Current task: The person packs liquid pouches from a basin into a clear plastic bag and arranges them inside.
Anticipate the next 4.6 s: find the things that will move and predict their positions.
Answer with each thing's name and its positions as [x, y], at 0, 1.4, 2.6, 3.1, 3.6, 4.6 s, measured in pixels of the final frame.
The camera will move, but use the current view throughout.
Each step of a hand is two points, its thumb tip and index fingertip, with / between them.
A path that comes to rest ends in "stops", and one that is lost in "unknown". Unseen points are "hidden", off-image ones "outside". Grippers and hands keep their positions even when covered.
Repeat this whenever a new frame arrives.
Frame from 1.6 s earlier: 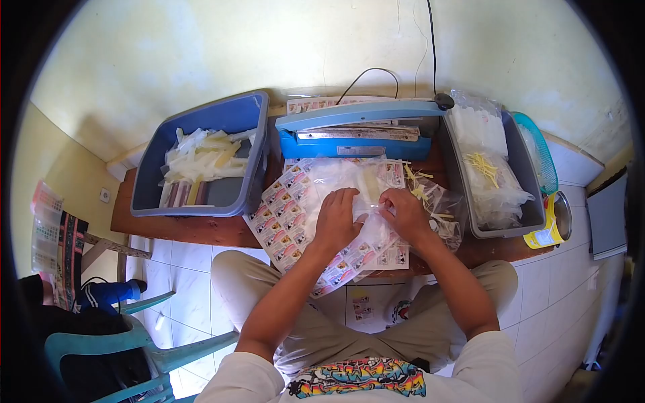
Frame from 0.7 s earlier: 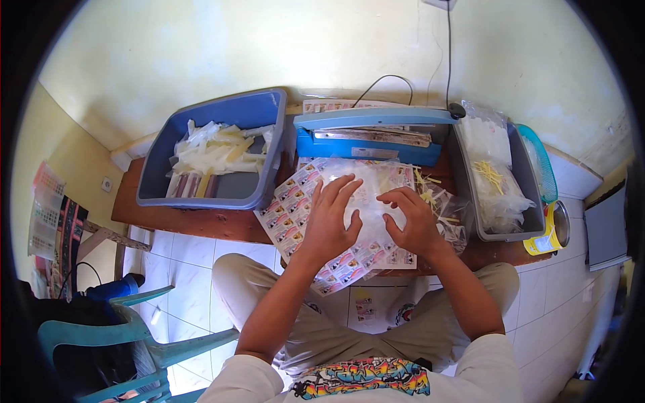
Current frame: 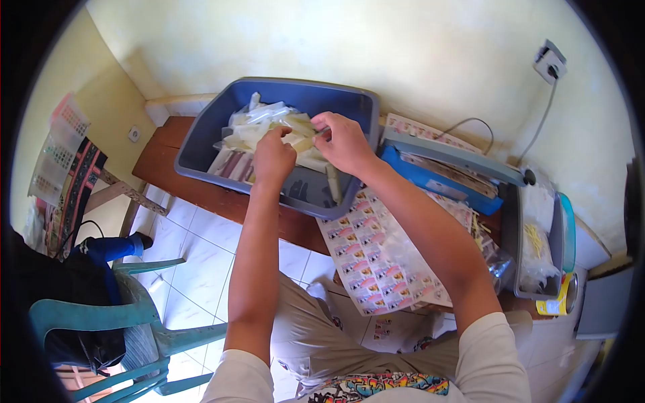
clear plastic bag: [408, 242] [408, 242] [408, 242] [428, 233] stops
white liquid pouch: hidden [277, 137] [458, 258] [463, 262] [459, 246] hidden
left hand: [284, 145]/[287, 130] [278, 148]/[268, 132] [424, 262]/[434, 242] [446, 250]/[445, 243] [434, 256]/[441, 246] [417, 251]/[432, 229]
right hand: [315, 137]/[314, 119] [285, 139]/[287, 129] [460, 261]/[465, 252] [455, 264]/[462, 257] [457, 248]/[467, 246] [453, 252]/[460, 236]

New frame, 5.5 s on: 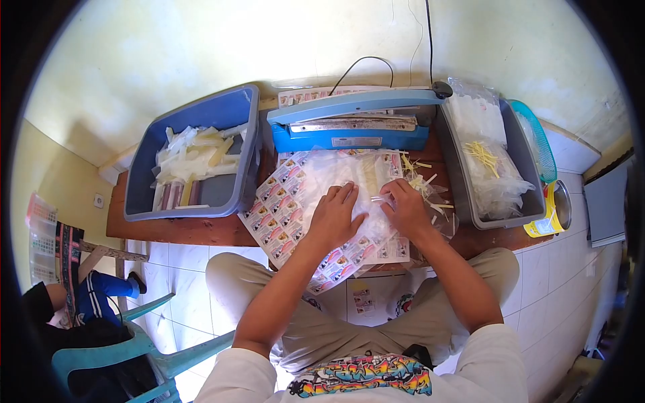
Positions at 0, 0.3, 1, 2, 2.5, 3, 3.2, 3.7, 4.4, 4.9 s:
clear plastic bag: [361, 193] [360, 194] [361, 194] [341, 210] [341, 210] [341, 210] [341, 210] [341, 210] [341, 210] [360, 195]
pale yellow liquid pouch: hidden hidden hidden [200, 158] [212, 158] [209, 162] [204, 160] [205, 153] [364, 204] [391, 216]
left hand: [363, 215]/[355, 188] [357, 214]/[354, 192] [357, 217]/[356, 193] [185, 158]/[185, 151] [195, 173]/[200, 163] [196, 176]/[200, 165] [197, 172]/[193, 156] [202, 160]/[199, 151] [346, 218]/[342, 187] [355, 221]/[354, 206]
right hand: [384, 203]/[385, 192] [384, 205]/[384, 194] [391, 208]/[387, 192] [207, 145]/[200, 130] [229, 149]/[224, 146] [222, 157]/[222, 148] [212, 161]/[211, 149] [208, 156]/[205, 144] [363, 212]/[367, 197] [395, 224]/[396, 210]

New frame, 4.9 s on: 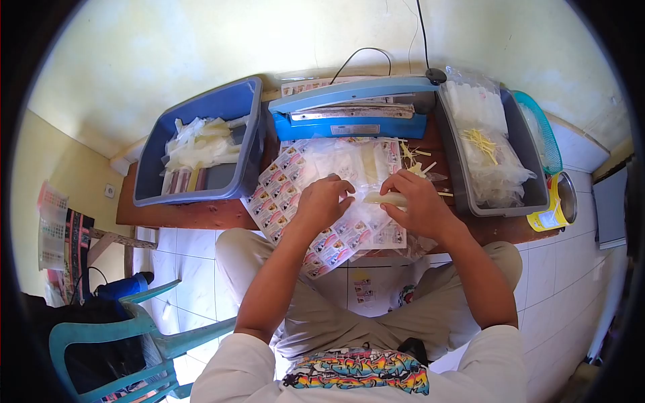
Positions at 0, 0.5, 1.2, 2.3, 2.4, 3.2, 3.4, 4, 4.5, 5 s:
clear plastic bag: [359, 181] [358, 181] [355, 180] [354, 178] [354, 177] [333, 192] stops
pale yellow liquid pouch: [384, 198] [379, 195] [362, 199] [347, 168] [347, 167] hidden hidden hidden hidden hidden
white liquid pouch: hidden hidden hidden hidden hidden hidden hidden [209, 159] [212, 158] [194, 141]
left hand: [351, 205]/[350, 190] [350, 187]/[346, 184] [346, 194]/[346, 190] [344, 196]/[342, 173] [344, 196]/[341, 173] [229, 161]/[232, 149] [200, 153]/[204, 143] [200, 163]/[200, 164] [203, 162]/[204, 165] [200, 154]/[198, 146]
right hand: [387, 207]/[388, 193] [379, 204]/[381, 189] [362, 209]/[361, 194] [354, 190]/[358, 155] [355, 191]/[358, 156] [277, 173]/[264, 143] [227, 151]/[217, 125] [233, 165]/[231, 154] [232, 157]/[231, 154] [203, 149]/[200, 136]

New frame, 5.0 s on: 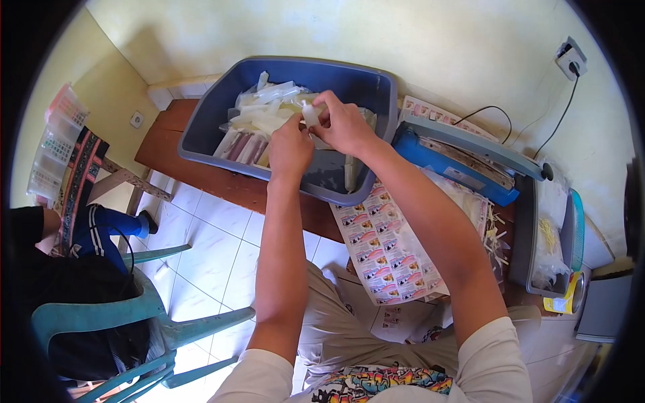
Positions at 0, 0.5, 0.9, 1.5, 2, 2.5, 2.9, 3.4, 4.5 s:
clear plastic bag: [428, 227] [428, 227] [428, 227] [458, 228] [449, 219] [448, 218] [447, 217] [441, 224] [441, 224]
white liquid pouch: [310, 115] [429, 155] [486, 234] [480, 252] [455, 232] [447, 229] hidden hidden hidden
left hand: [306, 131]/[303, 119] [401, 153]/[413, 135] [442, 235]/[450, 210] [454, 228]/[452, 223] [430, 227]/[433, 215] [424, 228]/[432, 216] [422, 231]/[436, 219] [439, 222]/[447, 212] [309, 135]/[312, 129]
right hand: [314, 128]/[316, 110] [419, 158]/[434, 144] [478, 235]/[491, 224] [468, 249]/[473, 242] [445, 229]/[451, 224] [438, 240]/[445, 223] [443, 229]/[458, 224] [450, 230]/[461, 221] [342, 132]/[337, 124]

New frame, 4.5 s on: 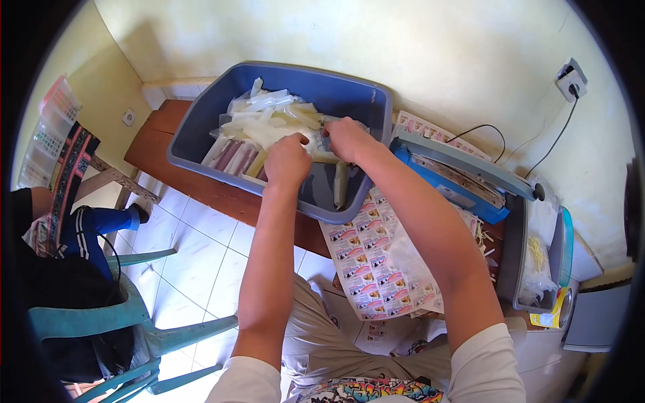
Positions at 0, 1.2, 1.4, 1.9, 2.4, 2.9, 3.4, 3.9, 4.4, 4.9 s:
clear plastic bag: [415, 250] [415, 250] [415, 250] [415, 250] [444, 242] [444, 237] [441, 236] [441, 239] [447, 221] [447, 221]
pale yellow liquid pouch: [322, 154] [307, 127] [338, 124] [468, 224] [455, 271] [437, 254] [432, 230] [432, 224] hidden hidden
left hand: [300, 148]/[304, 141] [296, 132]/[293, 113] [317, 129]/[317, 109] [443, 214]/[459, 192] [428, 247]/[427, 239] [424, 246]/[424, 239] [416, 251]/[420, 241] [426, 244]/[428, 233] [386, 190]/[391, 180] [274, 114]/[274, 108]
right hand: [334, 145]/[329, 136] [307, 137]/[313, 123] [339, 133]/[345, 118] [467, 235]/[478, 223] [452, 277]/[459, 267] [431, 253]/[441, 245] [426, 251]/[439, 244] [430, 249]/[443, 243] [405, 223]/[414, 206] [300, 107]/[303, 92]

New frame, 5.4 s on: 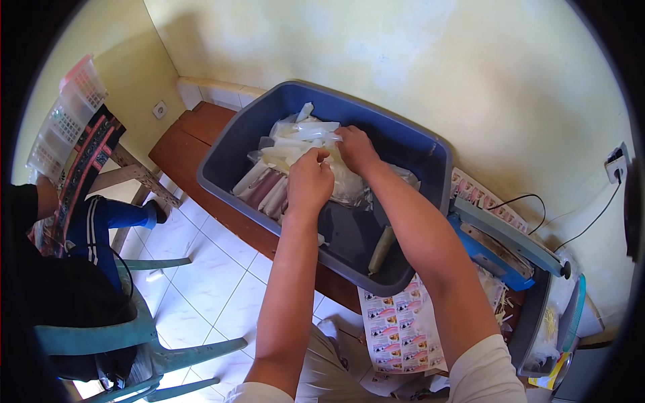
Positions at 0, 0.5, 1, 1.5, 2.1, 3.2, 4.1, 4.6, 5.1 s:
clear plastic bag: [484, 292] [484, 292] [484, 292] [484, 292] [468, 314] [464, 304] [462, 307] [464, 307] [468, 315]
white liquid pouch: [321, 135] [328, 142] [398, 187] [491, 328] [477, 347] [456, 316] hidden hidden hidden
left hand: [323, 162]/[323, 153] [325, 161]/[325, 153] [369, 173]/[387, 153] [465, 313]/[490, 304] [453, 315]/[455, 305] [443, 314]/[447, 292] [438, 313]/[449, 298] [441, 308]/[453, 295] [439, 317]/[455, 301]
right hand: [335, 143]/[334, 131] [339, 147]/[345, 139] [398, 200]/[408, 188] [484, 331]/[497, 315] [470, 344]/[479, 335] [448, 321]/[461, 308] [475, 322]/[485, 312] [481, 325]/[487, 312] [490, 336]/[493, 330]

